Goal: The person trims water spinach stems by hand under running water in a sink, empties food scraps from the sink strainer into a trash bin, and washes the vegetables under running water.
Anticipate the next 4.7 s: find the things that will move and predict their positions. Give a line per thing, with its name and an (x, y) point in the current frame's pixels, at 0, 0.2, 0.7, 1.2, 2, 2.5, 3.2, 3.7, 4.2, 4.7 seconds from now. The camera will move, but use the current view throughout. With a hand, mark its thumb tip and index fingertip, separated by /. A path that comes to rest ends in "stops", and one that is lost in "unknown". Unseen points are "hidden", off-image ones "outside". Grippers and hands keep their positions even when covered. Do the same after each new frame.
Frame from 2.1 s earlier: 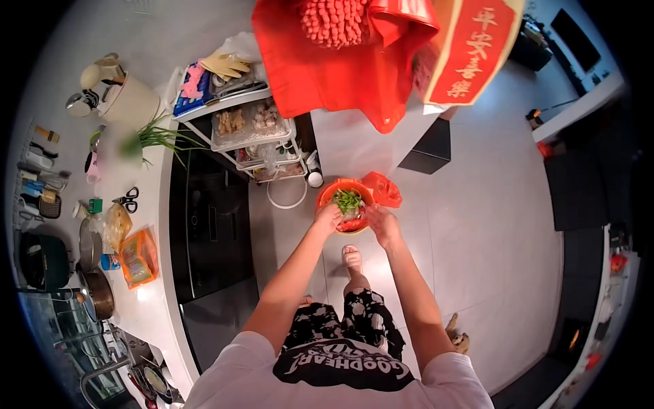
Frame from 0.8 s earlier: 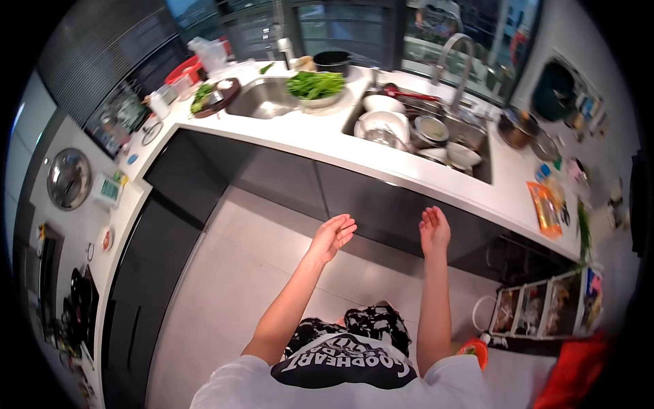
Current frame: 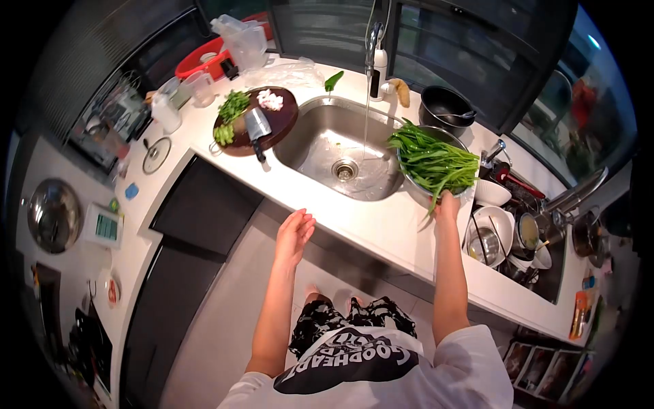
round metal colander: (437, 166) (415, 157) (342, 130) (370, 143) (384, 137) (355, 144) (364, 140) (436, 163) (444, 169) (444, 169)
large bundle of water spinach: (433, 161) (410, 151) (347, 128) (349, 144) (334, 142) (334, 142) (334, 142) (334, 142) (334, 142) (340, 133)
left hand: (300, 214)/(304, 211) (320, 155)/(325, 156) (366, 160)/(359, 133) (353, 149)/(349, 143) (355, 151)/(358, 147) (318, 148)/(318, 153) (330, 146)/(331, 151) (403, 153)/(397, 152) (377, 119)/(380, 121) (340, 128)/(335, 133)
right hand: (442, 190)/(443, 187) (434, 189)/(431, 189) (364, 136)/(375, 137) (391, 154)/(407, 145) (404, 149)/(420, 154) (442, 198)/(463, 204) (442, 155)/(459, 155) (359, 166)/(362, 160) (377, 134)/(374, 133) (367, 117)/(363, 120)

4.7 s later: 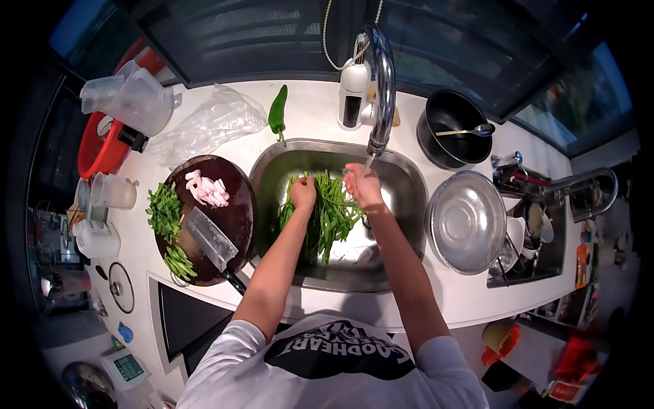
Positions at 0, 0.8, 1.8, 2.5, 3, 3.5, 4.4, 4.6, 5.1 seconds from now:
bunch of water spinach: hidden (359, 195) (352, 199) (332, 173) (313, 184) (346, 205) (317, 191) (342, 199) (286, 160)
left hand: (312, 176)/(306, 181) (364, 173)/(369, 172) (359, 168)/(367, 171) (312, 126)/(320, 126) (330, 156)/(327, 156) (355, 175)/(356, 178) (333, 152)/(330, 154) (362, 164)/(364, 164) (278, 127)/(283, 130)
right hand: (352, 165)/(346, 168) (358, 191)/(360, 186) (366, 179)/(354, 187) (353, 184)/(353, 193) (356, 214)/(362, 214) (357, 187)/(358, 179) (383, 174)/(374, 173) (358, 171)/(350, 163) (333, 181)/(330, 183)

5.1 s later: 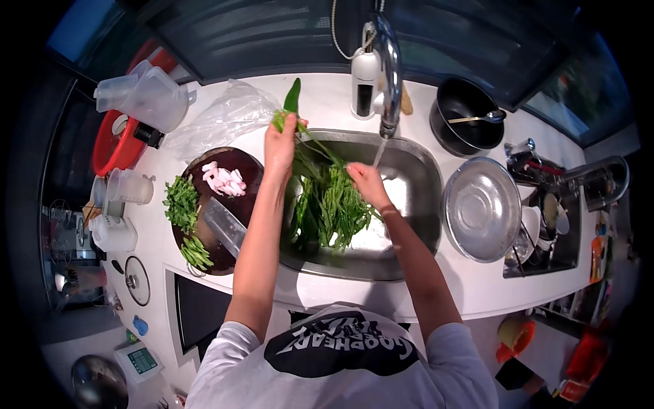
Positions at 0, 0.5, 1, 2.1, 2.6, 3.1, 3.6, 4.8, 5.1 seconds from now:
bunch of water spinach: (301, 148) (269, 158) (323, 188) (356, 192) (361, 183) (303, 150) (287, 161) (363, 187) (356, 185)
large bundle of water spinach: (335, 207) (335, 207) (359, 206) (355, 216) stops
left hand: (292, 115)/(297, 118) (260, 130)/(264, 133) (330, 157)/(329, 155) (374, 157)/(374, 160) (372, 139)/(375, 144) (274, 113)/(278, 114) (283, 134)/(284, 135) (373, 155)/(378, 155) (357, 150)/(360, 150)
right hand: (348, 168)/(345, 171) (311, 187)/(316, 183) (363, 179)/(361, 177) (375, 169)/(367, 172) (367, 153)/(363, 162) (359, 170)/(359, 177) (332, 184)/(339, 189) (385, 176)/(376, 174) (391, 170)/(380, 169)

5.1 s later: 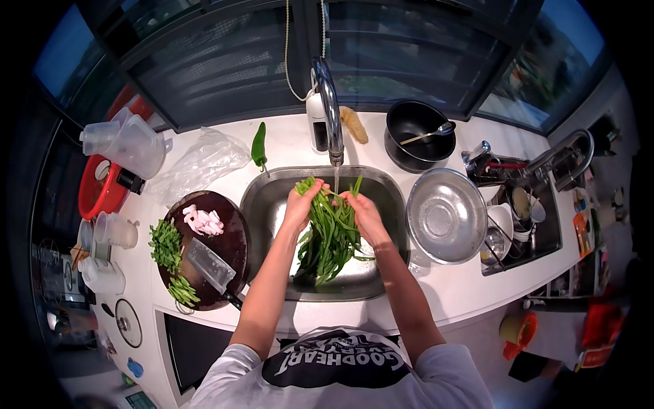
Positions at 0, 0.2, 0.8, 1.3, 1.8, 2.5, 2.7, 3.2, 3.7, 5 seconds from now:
bunch of water spinach: (321, 213) (314, 214) (326, 217) (324, 217) (315, 210) (329, 220) (333, 220) (330, 219) (327, 221) (439, 188)
left hand: (318, 181)/(321, 181) (312, 184)/(314, 183) (336, 188)/(337, 191) (331, 186)/(328, 191) (294, 169)/(297, 174) (333, 185)/(333, 179) (343, 190)/(344, 183) (332, 186)/(334, 185) (343, 182)/(341, 179) (318, 209)/(318, 211)
right hand: (351, 195)/(341, 196) (359, 187)/(349, 189) (334, 193)/(328, 197) (327, 204)/(325, 209) (344, 237)/(337, 230) (365, 255)/(366, 252) (367, 226)/(367, 224) (337, 190)/(337, 190) (321, 214)/(331, 177) (483, 161)/(482, 155)

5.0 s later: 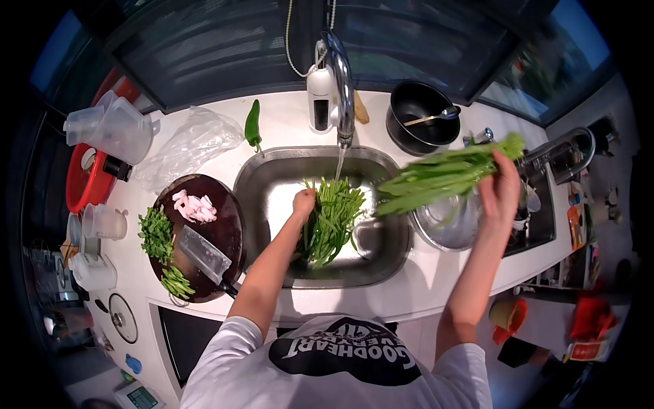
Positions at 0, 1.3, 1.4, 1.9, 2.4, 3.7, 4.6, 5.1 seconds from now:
bunch of water spinach: (450, 176) (437, 205) stops
left hand: (314, 191)/(314, 192) (321, 185)/(328, 186) (328, 196)/(330, 194) (331, 167)/(336, 164) (284, 150)/(294, 152) (273, 157)/(279, 160) (328, 175)/(330, 176) (339, 171)/(340, 170)
right hand: (495, 152)/(493, 145) (337, 169)/(326, 173) (338, 169)/(327, 174) (339, 174)/(332, 174) (373, 165)/(365, 168) (319, 193)/(324, 193) (344, 188)/(341, 183) (338, 185)/(337, 170)

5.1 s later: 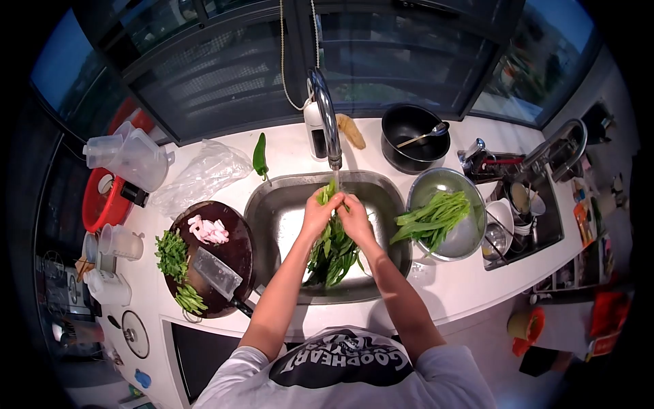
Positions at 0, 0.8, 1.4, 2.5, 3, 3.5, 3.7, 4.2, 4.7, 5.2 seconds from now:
large bundle of water spinach: (332, 237) (333, 236) (334, 240) (335, 244) (335, 240) (336, 235) (333, 233) (334, 236) (336, 236) (346, 230)
left hand: (337, 193)/(338, 192) (335, 189)/(336, 191) (334, 190)/(337, 185) (276, 192)/(275, 192) (298, 174)/(297, 181) (339, 188)/(340, 185) (324, 181)/(326, 182) (304, 204)/(303, 206) (330, 218)/(327, 220) (338, 215)/(339, 216)
right hand: (338, 206)/(337, 193) (336, 184)/(331, 175) (331, 181)/(335, 171) (320, 216)/(321, 217) (338, 218)/(338, 210) (342, 191)/(343, 177) (341, 207)/(339, 205) (324, 225)/(365, 222) (334, 233)/(344, 213) (352, 223)/(354, 211)

